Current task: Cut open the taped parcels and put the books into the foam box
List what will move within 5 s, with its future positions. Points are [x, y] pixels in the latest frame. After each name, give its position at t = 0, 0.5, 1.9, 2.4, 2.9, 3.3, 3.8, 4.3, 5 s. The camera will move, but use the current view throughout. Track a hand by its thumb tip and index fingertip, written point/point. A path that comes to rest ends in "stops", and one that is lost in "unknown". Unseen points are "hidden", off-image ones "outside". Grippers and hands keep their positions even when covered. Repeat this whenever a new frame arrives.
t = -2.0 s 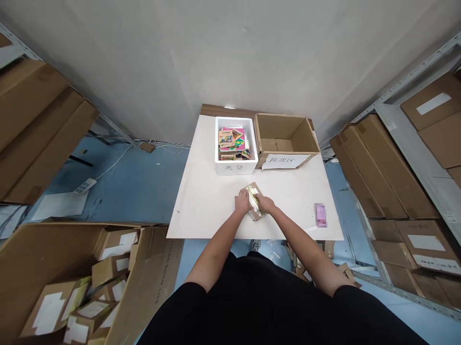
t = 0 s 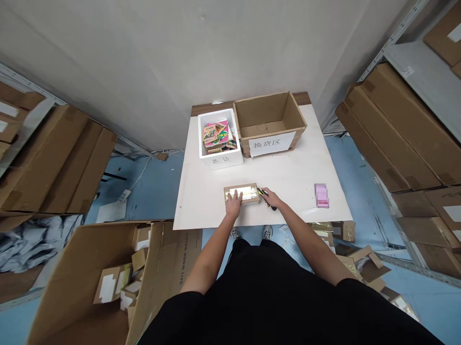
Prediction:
small taped cardboard parcel: [241, 194] [243, 195] [254, 192] [249, 194] [248, 193] [247, 192] [247, 193] [248, 194] [241, 196]
black and yellow utility knife: [267, 197] [269, 207] [273, 200] [274, 188] [272, 199] [271, 198] [271, 198] [275, 206] [259, 191]
left hand: [241, 202]/[242, 192] [242, 204]/[245, 192] [249, 205]/[260, 193] [252, 202]/[252, 191] [252, 201]/[251, 191] [251, 201]/[251, 191] [251, 201]/[251, 191] [252, 202]/[252, 191] [239, 199]/[232, 193]
right hand: [262, 195]/[260, 191] [265, 205]/[263, 201] [263, 199]/[275, 190] [269, 185]/[271, 180] [269, 195]/[268, 194] [268, 194]/[267, 193] [267, 194]/[268, 194] [267, 203]/[270, 203] [251, 191]/[259, 189]

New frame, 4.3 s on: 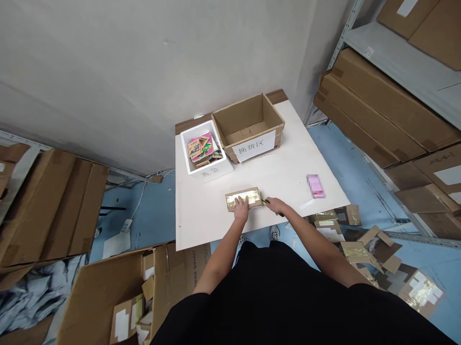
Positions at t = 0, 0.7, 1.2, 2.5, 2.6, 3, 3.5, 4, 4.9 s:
small taped cardboard parcel: [243, 199] [237, 203] [236, 202] [218, 201] [211, 204] [215, 205] [225, 203] stops
black and yellow utility knife: [272, 206] [253, 194] [249, 196] [229, 205] [223, 209] [221, 204] [222, 196] [220, 192] [242, 219]
left hand: [249, 206]/[247, 196] [236, 207]/[228, 202] [232, 205]/[227, 202] [221, 213]/[221, 208] unknown
right hand: [263, 205]/[266, 204] [245, 196]/[253, 192] [242, 193]/[250, 193] [224, 197]/[228, 201] [220, 200]/[223, 203] [216, 198]/[219, 199] [219, 195]/[222, 193] [220, 198]/[221, 193] [237, 222]/[237, 220]

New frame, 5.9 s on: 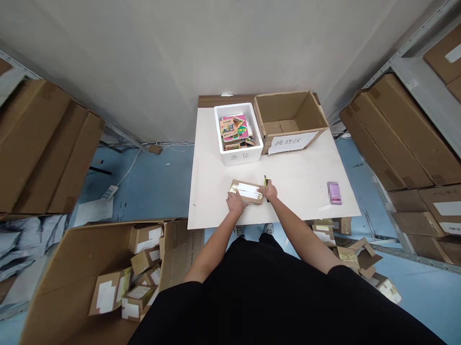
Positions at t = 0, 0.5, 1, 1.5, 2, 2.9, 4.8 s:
small taped cardboard parcel: [246, 192] [247, 191] [247, 190] [247, 189] [254, 190] [258, 185] [262, 187]
black and yellow utility knife: [267, 186] [272, 199] [272, 201] [271, 201] [269, 174] [284, 190] [288, 189]
left hand: [248, 202]/[236, 190] [252, 199]/[253, 188] [252, 199]/[253, 188] [250, 192]/[250, 183] [249, 198]/[250, 191] [268, 195]/[258, 180] [261, 187]/[249, 185]
right hand: [258, 190]/[266, 184] [269, 191]/[269, 193] [266, 192]/[268, 196] [264, 195]/[268, 196] [259, 177]/[269, 176] [282, 182]/[282, 185] [263, 186]/[268, 180]

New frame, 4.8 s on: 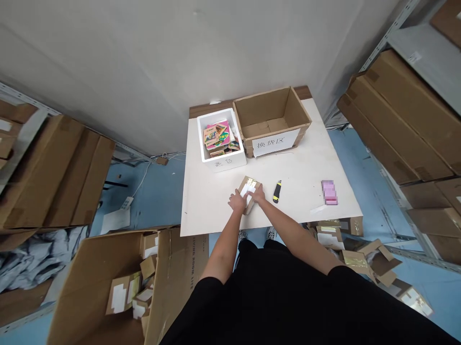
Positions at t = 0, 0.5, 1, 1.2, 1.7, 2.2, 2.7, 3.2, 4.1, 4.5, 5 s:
small taped cardboard parcel: [249, 193] [248, 193] [246, 196] [240, 196] [238, 194] [216, 198] [218, 195] [219, 195] [216, 194] [201, 198] [197, 198]
small black books: hidden hidden hidden hidden hidden hidden hidden hidden [214, 191] [236, 193] [242, 191]
translucent white wrapping sheet: hidden hidden hidden [235, 194] [235, 194] [235, 194] [214, 196] [215, 195] [209, 190] [234, 190] [244, 196]
translucent white wrapping sheet: hidden hidden hidden hidden hidden hidden hidden hidden [215, 193] [236, 199] [240, 189]
left hand: [246, 193]/[236, 190] [246, 198]/[237, 191] [236, 195]/[239, 199] [229, 196]/[232, 197] [236, 205]/[239, 204] [219, 215]/[218, 212] [220, 214]/[223, 213] [221, 213]/[223, 213] [219, 212]/[220, 211] [198, 214]/[200, 213] [246, 207]/[243, 195]
right hand: [249, 191]/[256, 184] [250, 192]/[255, 185] [245, 194]/[258, 182] [245, 193]/[249, 186] [252, 193]/[255, 188] [231, 193]/[234, 188] [217, 205]/[222, 189] [223, 201]/[220, 186] [220, 207]/[212, 192] [239, 195]/[248, 182] [248, 198]/[251, 189]

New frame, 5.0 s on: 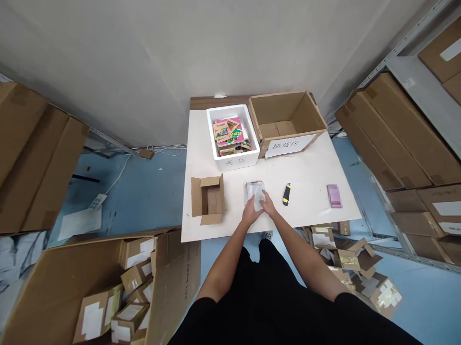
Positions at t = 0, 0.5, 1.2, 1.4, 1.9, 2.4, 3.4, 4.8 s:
small black books: [254, 192] [256, 194] [255, 194] [256, 194] [260, 191] [258, 193] [285, 162] [261, 150]
translucent white wrapping sheet: [257, 196] [247, 198] [234, 199] stops
translucent white wrapping sheet: [251, 190] [255, 195] [281, 190] [279, 194] stops
right hand: [261, 199]/[261, 190] [255, 200]/[258, 193] [273, 204]/[269, 192] [266, 213]/[262, 199] [268, 211]/[262, 198] [268, 211]/[262, 198] [307, 180]/[303, 165] [278, 163]/[277, 145]

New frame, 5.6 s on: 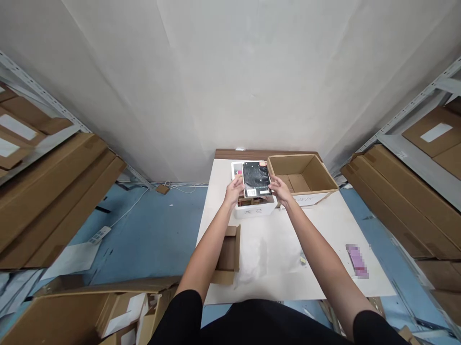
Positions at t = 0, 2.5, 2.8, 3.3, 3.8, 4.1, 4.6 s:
small taped cardboard parcel: [227, 254] [234, 248] [242, 248] [331, 260] outside outside hidden
small black books: [256, 178] [245, 170] stops
translucent white wrapping sheet: [251, 257] hidden [240, 254] [240, 254] [240, 254] hidden hidden
translucent white wrapping sheet: [292, 255] hidden [247, 245] [247, 245] [247, 245] hidden hidden
left hand: [246, 185]/[238, 174] [229, 277]/[231, 269] [237, 273]/[241, 271] [324, 286]/[327, 287] outside outside [314, 290]/[318, 274]

